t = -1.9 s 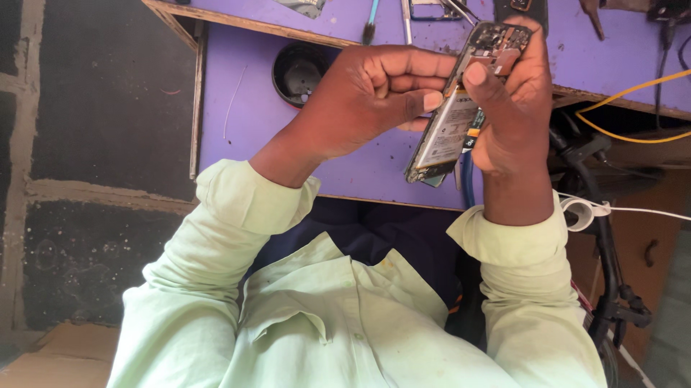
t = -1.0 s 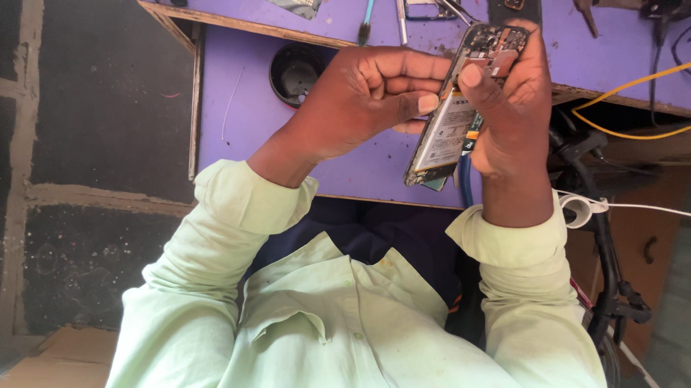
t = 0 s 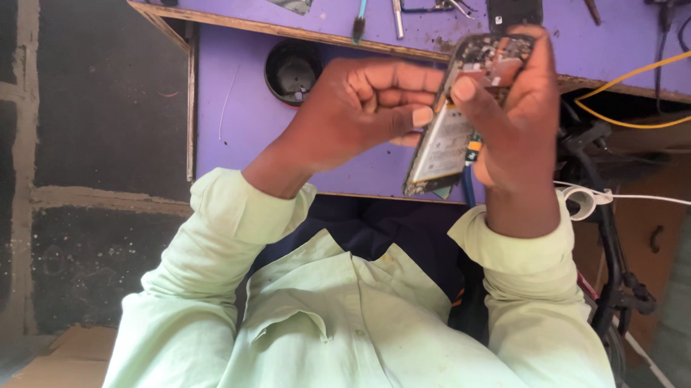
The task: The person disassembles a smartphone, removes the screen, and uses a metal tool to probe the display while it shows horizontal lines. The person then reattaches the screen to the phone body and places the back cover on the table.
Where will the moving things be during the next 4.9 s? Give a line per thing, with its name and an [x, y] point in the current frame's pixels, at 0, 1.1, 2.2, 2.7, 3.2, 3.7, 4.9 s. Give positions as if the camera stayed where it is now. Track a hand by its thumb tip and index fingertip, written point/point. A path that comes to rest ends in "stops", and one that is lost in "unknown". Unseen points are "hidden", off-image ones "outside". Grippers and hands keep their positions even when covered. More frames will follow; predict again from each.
opened smartphone body with exposed battery: [464, 114] [491, 123] [486, 125] [480, 123] [440, 123] [374, 94] [378, 102]
detached phone screen: [445, 191] [426, 184] [425, 182] [419, 173] [434, 185] [409, 160] [409, 160]
left hand: [425, 112]/[448, 78] [454, 135]/[461, 136] [449, 133]/[455, 131] [442, 128]/[450, 125] [410, 115]/[419, 115] [344, 92]/[350, 93] [349, 104]/[356, 105]
right hand: [464, 86]/[497, 60] [518, 100]/[530, 88] [509, 103]/[523, 79] [498, 100]/[516, 77] [445, 95]/[464, 71] [361, 69]/[369, 64] [367, 80]/[378, 56]

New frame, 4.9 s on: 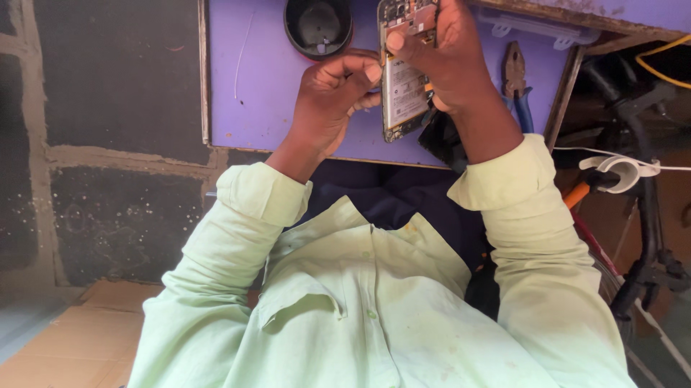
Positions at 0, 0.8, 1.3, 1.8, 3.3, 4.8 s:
left hand: [370, 69]/[379, 69] [366, 70]/[373, 69] [370, 74]/[375, 73] [374, 77]/[380, 75] stops
right hand: [394, 40]/[409, 5] [387, 41]/[407, 20] [392, 47]/[402, 27] [398, 50]/[401, 44] [397, 52]/[397, 47] [397, 56]/[399, 46]

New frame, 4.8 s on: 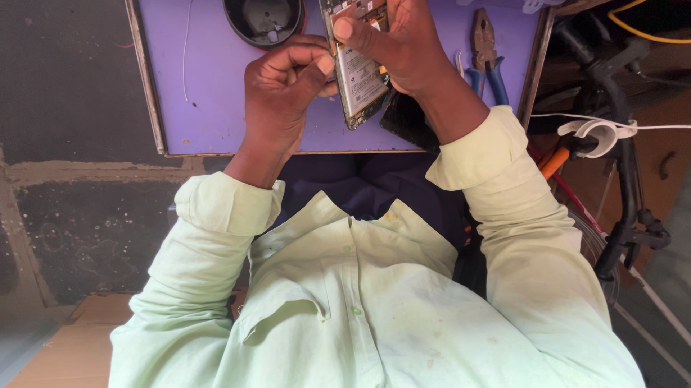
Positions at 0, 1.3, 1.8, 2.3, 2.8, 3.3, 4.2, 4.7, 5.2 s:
left hand: [327, 62]/[331, 59] [328, 62]/[331, 60] [328, 63]/[331, 61] [328, 63]/[332, 61] [326, 61]/[331, 59] [325, 61]/[331, 59] [324, 61]/[329, 59] [325, 61]/[331, 56] [331, 61]/[315, 31]
right hand: [342, 31]/[346, 19] [344, 29]/[351, 7] [345, 31]/[351, 10] [344, 31]/[350, 12] [343, 30]/[353, 6] [343, 31]/[359, 2] [344, 28]/[360, 0] [341, 26]/outside [331, 43]/outside

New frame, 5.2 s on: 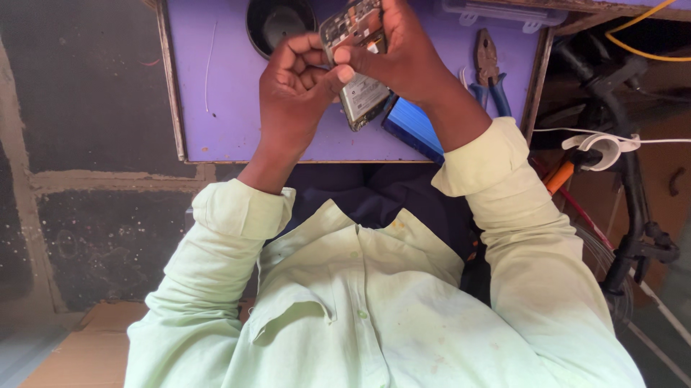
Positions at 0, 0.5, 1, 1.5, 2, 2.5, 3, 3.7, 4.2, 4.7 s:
opened smartphone body with exposed battery: [357, 63] [317, 52] [300, 81] [294, 93] [296, 98] [292, 101] [291, 99] [283, 85] [289, 94] [255, 83]
left hand: [343, 73]/[328, 45] [295, 54]/[283, 44] [275, 89]/[269, 86] [266, 107]/[258, 100] [270, 108]/[258, 99] [265, 110]/[255, 103] [265, 107]/[253, 95] [244, 95]/[248, 80] [258, 101]/[252, 94] [230, 95]/[217, 81]
right hand: [343, 56]/[353, 6] [495, 28]/[487, 5] [512, 53]/[518, 55] [503, 47]/[509, 46] [491, 53]/[501, 48] [484, 58]/[491, 54] [574, 244]/[536, 208] [545, 211]/[520, 189] [595, 187]/[565, 163] [608, 185]/[568, 153]

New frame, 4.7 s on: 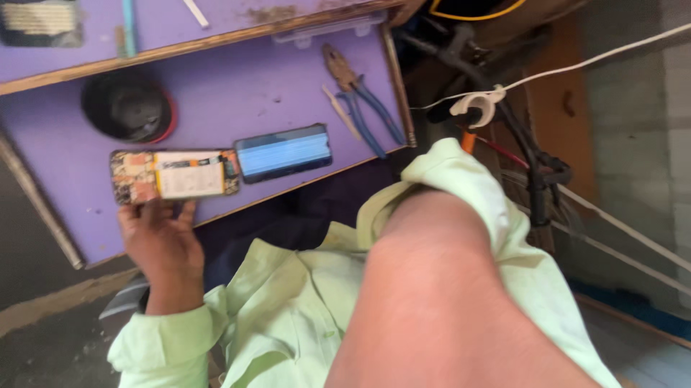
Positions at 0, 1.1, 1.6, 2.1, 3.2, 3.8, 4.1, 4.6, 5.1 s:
opened smartphone body with exposed battery: [175, 175] [213, 173] stops
curved metal tweezers: [341, 114] [341, 114] [338, 123] [311, 142] [296, 155] [257, 180] [266, 187] [263, 176] [265, 179]
left hand: [153, 194]/[139, 185] [189, 190]/[180, 184] stops
right hand: [467, 183]/[438, 160] [371, 127]/[381, 116] [362, 128]/[367, 120] [342, 144]/[347, 132] [341, 153]/[334, 149] [302, 193]/[311, 192] [297, 194]/[308, 192] stops

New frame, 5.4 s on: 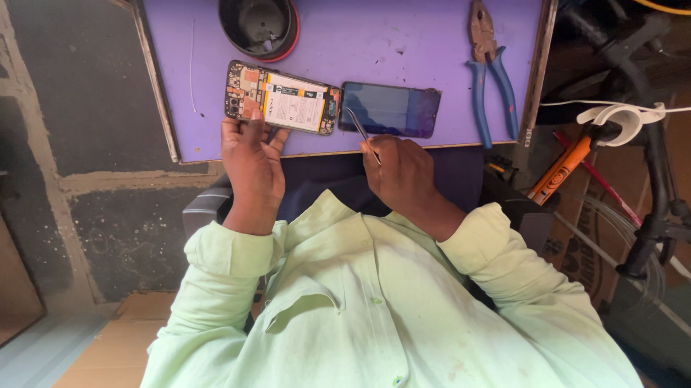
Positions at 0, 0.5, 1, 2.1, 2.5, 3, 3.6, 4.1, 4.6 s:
curved metal tweezers: [365, 136] [373, 132] [370, 133] [454, 99] [459, 94] [458, 95] [487, 93] [464, 107] [444, 115]
right hand: [362, 146]/[375, 148] [368, 140]/[380, 143] [368, 143]/[380, 147] [467, 100]/[465, 90] [475, 95]/[470, 88] [470, 93]/[466, 87] [499, 93]/[497, 85] [474, 107]/[474, 96] [454, 116]/[454, 105]

